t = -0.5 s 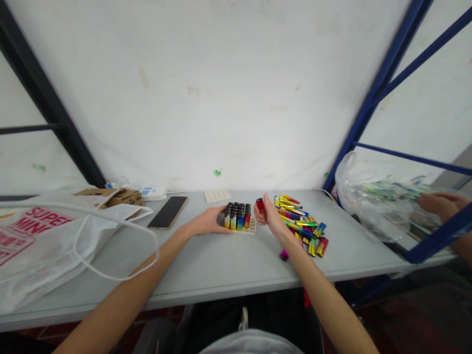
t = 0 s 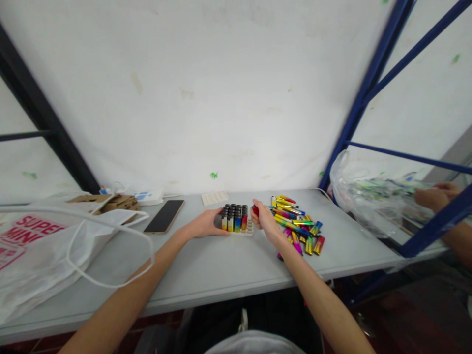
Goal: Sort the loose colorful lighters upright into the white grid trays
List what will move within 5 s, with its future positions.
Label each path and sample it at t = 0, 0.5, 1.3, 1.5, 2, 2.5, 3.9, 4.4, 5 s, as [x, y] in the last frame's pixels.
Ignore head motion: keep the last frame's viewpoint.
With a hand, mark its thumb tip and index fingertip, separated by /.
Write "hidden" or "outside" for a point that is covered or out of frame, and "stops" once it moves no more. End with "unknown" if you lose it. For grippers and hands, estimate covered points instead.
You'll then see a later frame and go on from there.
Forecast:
yellow lighter: hidden hidden hidden hidden hidden hidden [264, 207] [262, 209] [253, 218]

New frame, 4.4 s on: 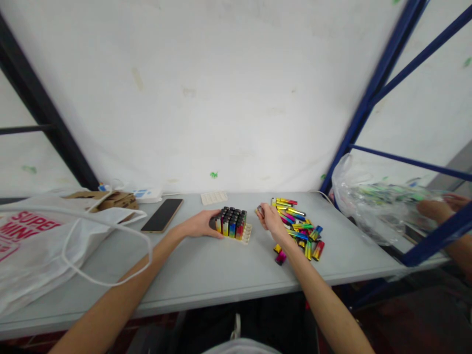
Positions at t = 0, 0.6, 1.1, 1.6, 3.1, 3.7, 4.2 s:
yellow lighter: [261, 211] [252, 221] stops
right hand: [259, 200]/[261, 217] [250, 213]/[252, 211] [249, 224]/[249, 218] [261, 219]/[259, 214] [259, 200]/[261, 205] [259, 208]/[264, 220] [257, 208]/[264, 219]

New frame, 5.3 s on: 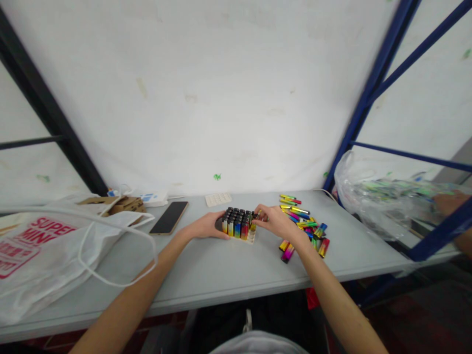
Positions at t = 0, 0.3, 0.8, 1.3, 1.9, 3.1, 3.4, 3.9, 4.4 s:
green and gold lighter: hidden hidden hidden hidden hidden [272, 198] [268, 205] [269, 205] [264, 205]
right hand: [253, 222]/[254, 218] [253, 222]/[255, 219] [253, 220]/[255, 219] [272, 200]/[272, 203] [288, 199]/[284, 196] [266, 198]/[267, 207] [261, 202]/[269, 214] [263, 203]/[270, 214] [256, 205]/[256, 207]

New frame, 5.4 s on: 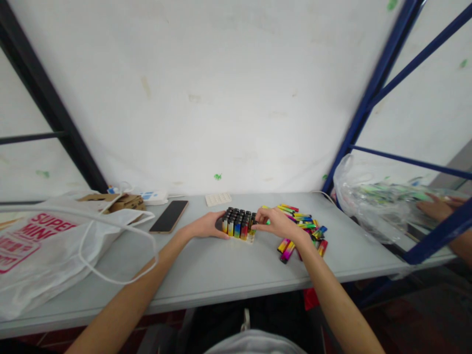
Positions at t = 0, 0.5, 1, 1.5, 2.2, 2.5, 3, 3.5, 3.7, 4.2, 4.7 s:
blue and gold lighter: hidden [269, 209] [270, 209] [276, 193] [271, 205] [271, 209] [266, 211] [263, 202] [258, 224] [253, 228] [252, 229]
right hand: [252, 227]/[258, 225] [275, 202]/[273, 204] [271, 211]/[269, 210] [273, 194]/[274, 188] [272, 192]/[269, 209] [269, 201]/[273, 214] [264, 202]/[269, 217] [262, 201]/[258, 206] [256, 217]/[258, 217] [251, 226]/[253, 224] [271, 204]/[271, 207]

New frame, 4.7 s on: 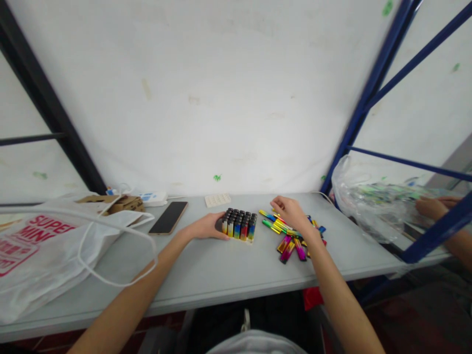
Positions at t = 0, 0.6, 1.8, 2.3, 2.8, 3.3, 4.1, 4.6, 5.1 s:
magenta and gold lighter: hidden hidden [283, 205] [280, 204] [270, 204] [270, 208] [262, 208] [253, 228] [250, 233]
right hand: [271, 205]/[271, 208] [279, 217]/[279, 211] [283, 204]/[278, 200] [274, 195]/[271, 202] [266, 198]/[272, 214] [263, 206]/[270, 217] [259, 207]/[258, 214] [251, 233]/[252, 226] [251, 236]/[260, 233]

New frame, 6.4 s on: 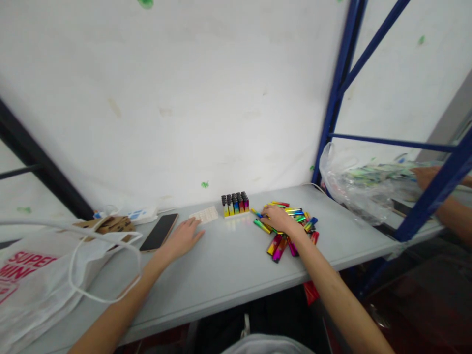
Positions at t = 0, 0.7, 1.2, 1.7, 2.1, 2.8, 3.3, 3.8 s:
empty white grid tray: [204, 215] [239, 230] [241, 229] [244, 232] [244, 232] [244, 232] [244, 232] [247, 240]
blue and gold lighter: [257, 213] [261, 209] [268, 198] [266, 201] [265, 202] [250, 209] [235, 219] [234, 227]
left hand: [202, 231]/[201, 223] [232, 243]/[231, 222] [236, 243]/[233, 227] [238, 246]/[233, 228] [237, 245]/[233, 229] [238, 246]/[231, 231] [236, 248]/[233, 227] [241, 251]/[235, 233]
right hand: [260, 220]/[261, 218] [264, 209]/[263, 207] [269, 190]/[265, 194] [257, 196]/[265, 208] [258, 199]/[264, 210] [245, 211]/[245, 213] [235, 221]/[238, 224] [233, 224]/[237, 226]

